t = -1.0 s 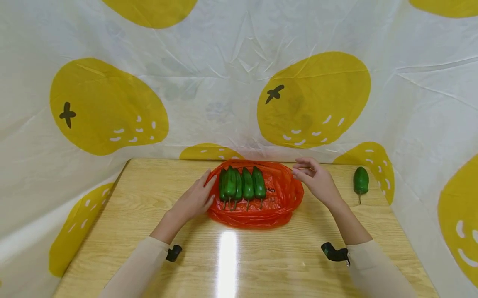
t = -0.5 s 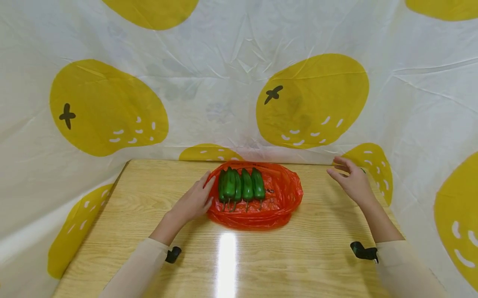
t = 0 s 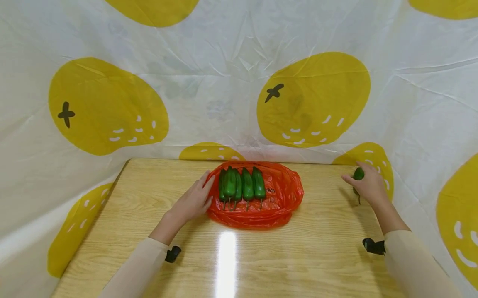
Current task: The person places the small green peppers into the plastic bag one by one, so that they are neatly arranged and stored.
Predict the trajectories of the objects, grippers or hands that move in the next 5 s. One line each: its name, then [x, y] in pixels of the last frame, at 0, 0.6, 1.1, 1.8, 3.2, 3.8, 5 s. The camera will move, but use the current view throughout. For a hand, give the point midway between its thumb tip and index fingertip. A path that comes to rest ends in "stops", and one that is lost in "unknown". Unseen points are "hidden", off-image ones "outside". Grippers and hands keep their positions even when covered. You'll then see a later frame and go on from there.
small green pepper: [358, 179] [359, 179] [360, 180] [360, 180] [354, 174] [341, 167] [293, 167]
right hand: [356, 168] [360, 179] [364, 181] [370, 183] [362, 176] [349, 170] [303, 171]

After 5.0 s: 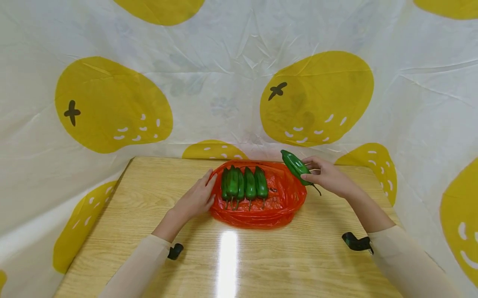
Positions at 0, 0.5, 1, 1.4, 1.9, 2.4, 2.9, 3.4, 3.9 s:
small green pepper: [297, 167] [275, 175] [261, 178] [253, 178] [249, 178] [248, 183] stops
right hand: [306, 171] [283, 177] [269, 180] [260, 178] [257, 178] [256, 182] stops

